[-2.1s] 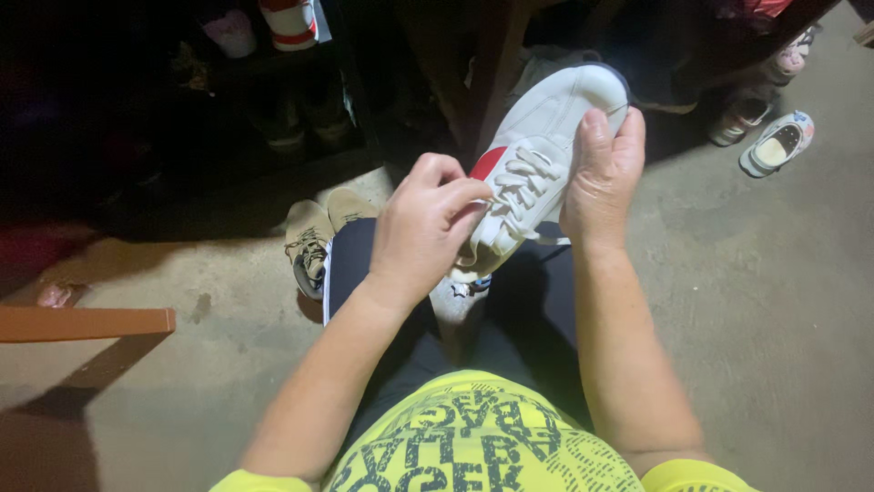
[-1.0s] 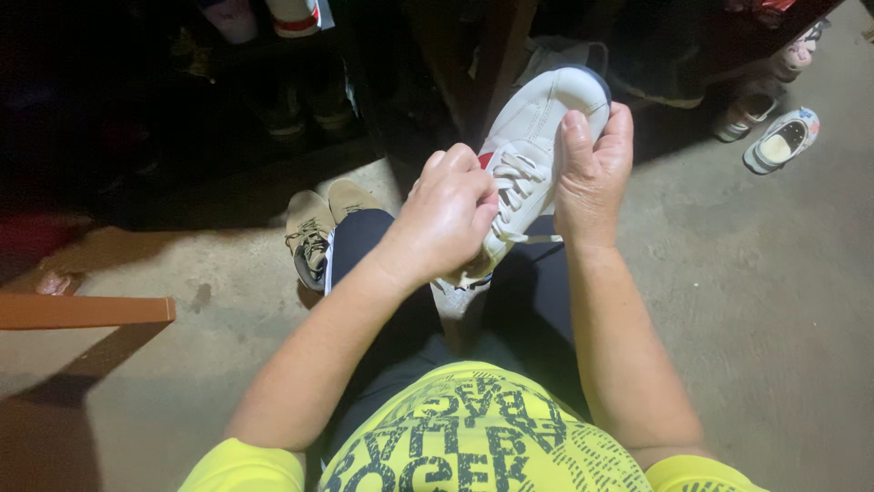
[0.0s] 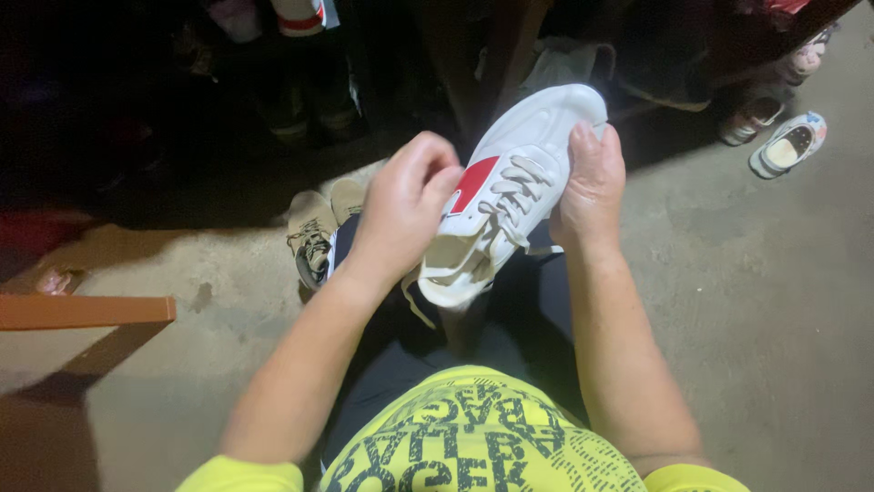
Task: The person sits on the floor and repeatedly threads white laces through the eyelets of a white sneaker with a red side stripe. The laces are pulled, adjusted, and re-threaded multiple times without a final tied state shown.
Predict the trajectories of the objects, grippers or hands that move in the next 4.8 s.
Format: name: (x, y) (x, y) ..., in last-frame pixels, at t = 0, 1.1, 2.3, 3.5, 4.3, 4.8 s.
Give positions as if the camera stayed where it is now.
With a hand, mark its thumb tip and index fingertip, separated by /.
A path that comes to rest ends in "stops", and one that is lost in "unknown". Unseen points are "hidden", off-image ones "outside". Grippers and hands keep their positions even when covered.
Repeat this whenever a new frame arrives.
white sneaker with red stripe: (511, 189) (603, 161) (518, 143) (520, 189) (526, 164) (553, 146)
white shoelace: (505, 216) (605, 205) (535, 180) (516, 185) (513, 202) (522, 186)
left hand: (461, 183)/(454, 179) (533, 180)/(555, 178) (480, 165)/(506, 161) (505, 186)/(505, 172) (466, 177)/(474, 163) (480, 167)/(473, 154)
right hand: (583, 126)/(570, 119) (698, 151)/(733, 119) (543, 172)/(559, 175) (531, 170)/(537, 166) (638, 173)/(622, 156) (640, 168)/(647, 147)

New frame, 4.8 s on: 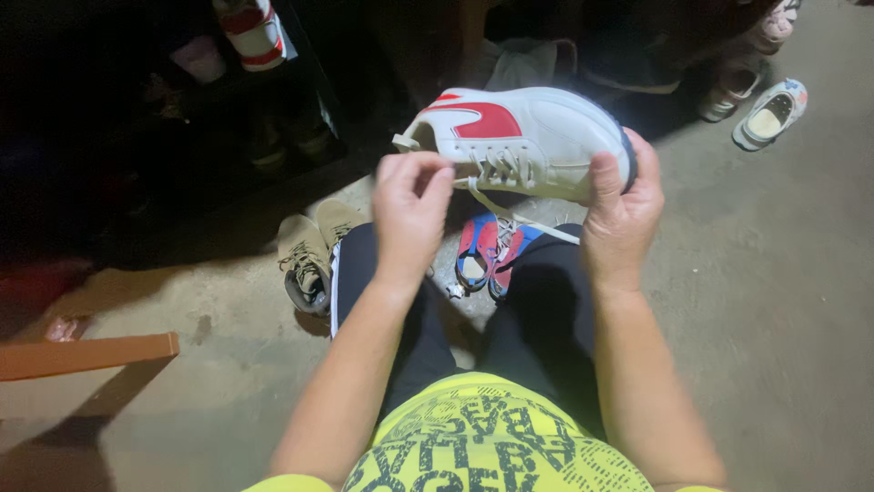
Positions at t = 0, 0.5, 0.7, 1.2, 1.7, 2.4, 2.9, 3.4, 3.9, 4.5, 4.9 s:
white sneaker with red stripe: (516, 144) (471, 142) (463, 144) (475, 149) (473, 150) (480, 151) (507, 174) (481, 166) (456, 127) (459, 124) (464, 129)
white shoelace: (492, 186) (461, 181) (465, 185) (461, 184) (463, 186) (467, 187) (500, 205) (484, 169) (462, 130) (465, 126) (465, 140)
left hand: (448, 172)/(440, 161) (443, 163)/(430, 159) (436, 164)/(424, 157) (439, 171)/(430, 165) (443, 175)/(435, 173) (451, 184)/(452, 198) (438, 201)/(450, 167) (446, 172)/(435, 165) (442, 166)/(424, 164) (442, 165)/(423, 165) (436, 170)/(419, 176)
right hand: (601, 157)/(609, 134) (518, 177)/(547, 145) (495, 187)/(529, 148) (530, 162)/(551, 141) (506, 169)/(539, 141) (544, 149)/(559, 136) (595, 118)/(580, 123) (541, 130)/(556, 113) (456, 165)/(462, 153) (451, 177)/(460, 174) (465, 181)/(472, 180)

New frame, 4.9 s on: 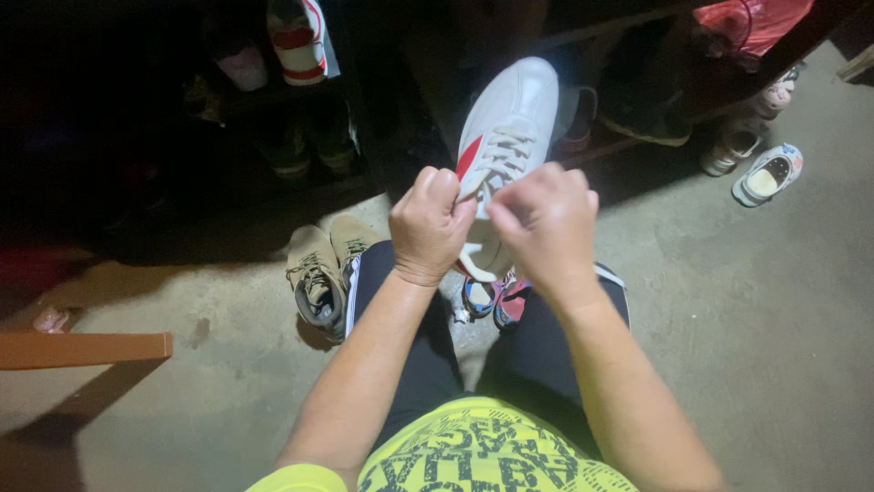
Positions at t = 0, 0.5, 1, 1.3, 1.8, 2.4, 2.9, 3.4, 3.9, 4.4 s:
white sneaker with red stripe: (500, 157) (508, 140) (507, 152) (502, 163) (499, 191) (495, 196) (492, 182) (487, 146) (489, 142) (484, 174)
white shoelace: (501, 167) (509, 167) (514, 171) (512, 177) (507, 178) (502, 168) (498, 167) (483, 169) (497, 162) (503, 202)
left hand: (469, 192)/(453, 195) (477, 205)/(457, 198) (476, 213)/(468, 216) (476, 222)/(469, 220) (479, 205)/(468, 206) (477, 189)/(461, 190) (477, 193)/(462, 188) (463, 188)/(446, 193) (471, 203)/(454, 202) (474, 221)/(458, 224)
right hand: (497, 205)/(504, 204) (513, 185)/(523, 176) (516, 194)/(516, 181) (509, 195)/(510, 182) (527, 177)/(529, 171) (491, 194)/(498, 185) (486, 194)/(495, 190) (481, 226)/(493, 225) (536, 202)/(545, 192) (532, 219)/(541, 222)

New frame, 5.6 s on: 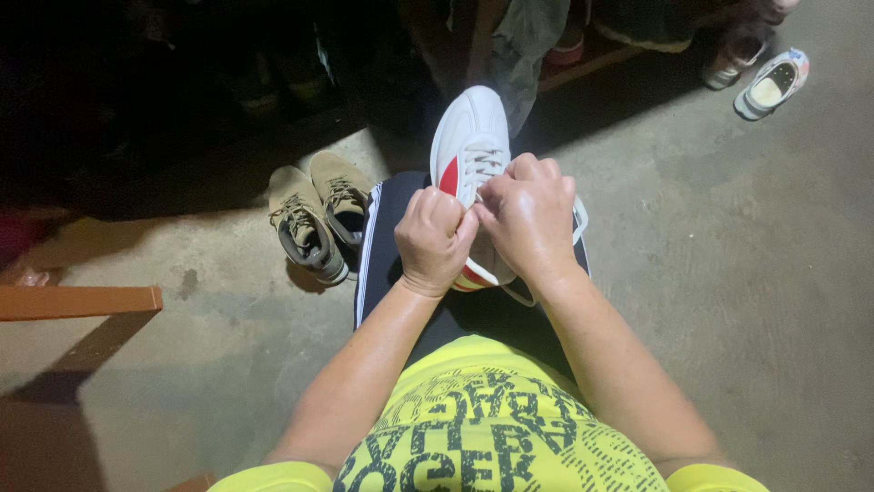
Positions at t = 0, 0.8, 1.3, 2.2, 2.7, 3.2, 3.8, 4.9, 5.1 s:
white sneaker with red stripe: (472, 171) (486, 194) (482, 196) (504, 213) (508, 210) (511, 205) (503, 210) (508, 201) (512, 201)
white shoelace: (485, 172) (549, 169) (509, 186) (561, 208) (562, 204) (566, 197) (510, 252) (568, 223) (540, 252)
left hand: (472, 208)/(456, 218) (466, 205)/(454, 204) (459, 201)/(455, 192) (476, 209)/(472, 194) (492, 215)/(479, 199) (489, 244)/(479, 220) (477, 202)/(459, 201) (493, 245)/(480, 230) (494, 250)/(479, 234)
right hand: (479, 210)/(487, 196) (721, 110)/(706, 139) (545, 198)/(541, 181) (637, 219)/(640, 211) (659, 210)/(655, 199) (686, 172)/(683, 172) (578, 363)/(569, 365) (714, 269)/(698, 258) (649, 323)/(627, 312)

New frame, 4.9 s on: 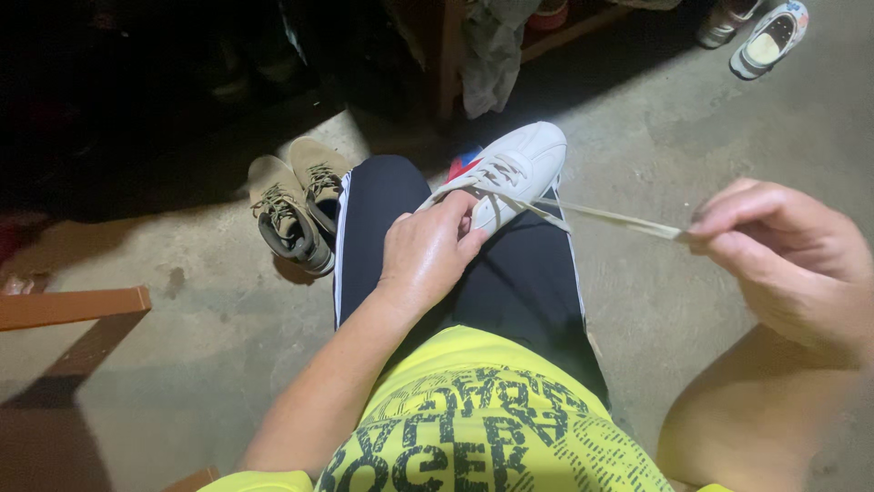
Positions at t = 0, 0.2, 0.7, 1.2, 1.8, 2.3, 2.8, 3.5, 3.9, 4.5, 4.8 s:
white sneaker with red stripe: (498, 186) (502, 186) (508, 192) (501, 192) (497, 193) (513, 195) (506, 196) (509, 180) (476, 158) (456, 125) (356, 104)
white shoelace: (560, 208) (532, 238) (518, 220) (514, 217) (521, 202) (529, 227) (572, 224) (607, 224) (511, 221) (475, 183) (482, 166)
left hand: (484, 232)/(470, 217) (485, 237)/(470, 221) (476, 240)/(486, 196) (456, 259)/(466, 256) (458, 234)/(450, 209) (473, 230)/(467, 197) (446, 204)/(467, 210) (461, 199)/(480, 195) (428, 178)/(448, 166) (399, 152)/(416, 136) (312, 130)/(320, 108)
right hand: (710, 251)/(693, 240) (644, 308)/(622, 297) (541, 227)/(549, 214) (517, 256)/(525, 242) (556, 207)/(567, 196) (568, 269)/(580, 256) (739, 256)/(740, 243) (793, 217)/(800, 209) (840, 176)/(849, 166) (505, 192)/(502, 212) (633, 183)/(619, 200)

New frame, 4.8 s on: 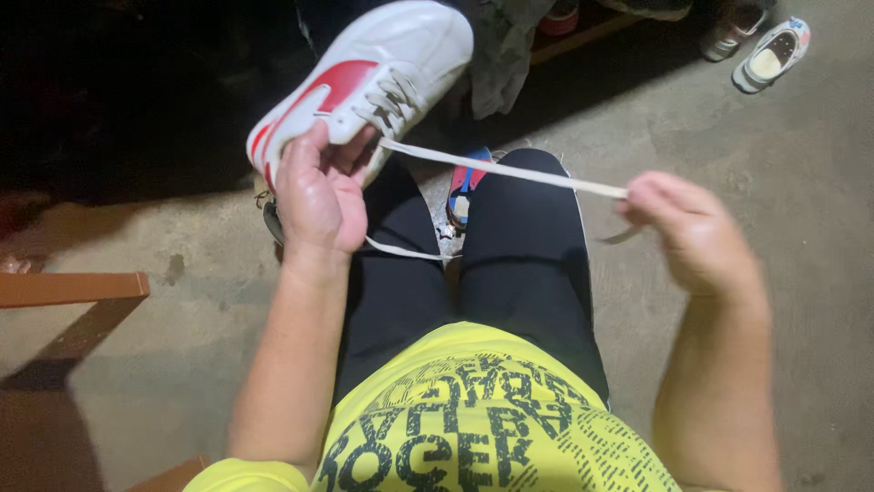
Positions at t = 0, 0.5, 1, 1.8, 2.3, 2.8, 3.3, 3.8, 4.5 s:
white sneaker with red stripe: (361, 101) (419, 137) (452, 172) (448, 172) (435, 174) (427, 173) stops
white shoelace: (485, 167) (557, 190) (513, 237) (490, 229) (496, 238) (491, 240) (494, 244) (489, 236) (486, 239)
left hand: (317, 127)/(324, 105) (376, 158)/(386, 145) (433, 183)/(450, 172) (438, 187)/(458, 174) (443, 190)/(458, 178) (444, 198)/(454, 188) (446, 216)/(462, 194) (434, 189)/(449, 182) (433, 192)/(450, 183)
right hand: (634, 186)/(620, 203) outside/(863, 207) (606, 209)/(598, 185) (475, 191)/(474, 198) (453, 205)/(469, 194) (449, 218)/(465, 207) (454, 224)/(465, 213) (456, 176)/(462, 168) (451, 181)/(457, 172)

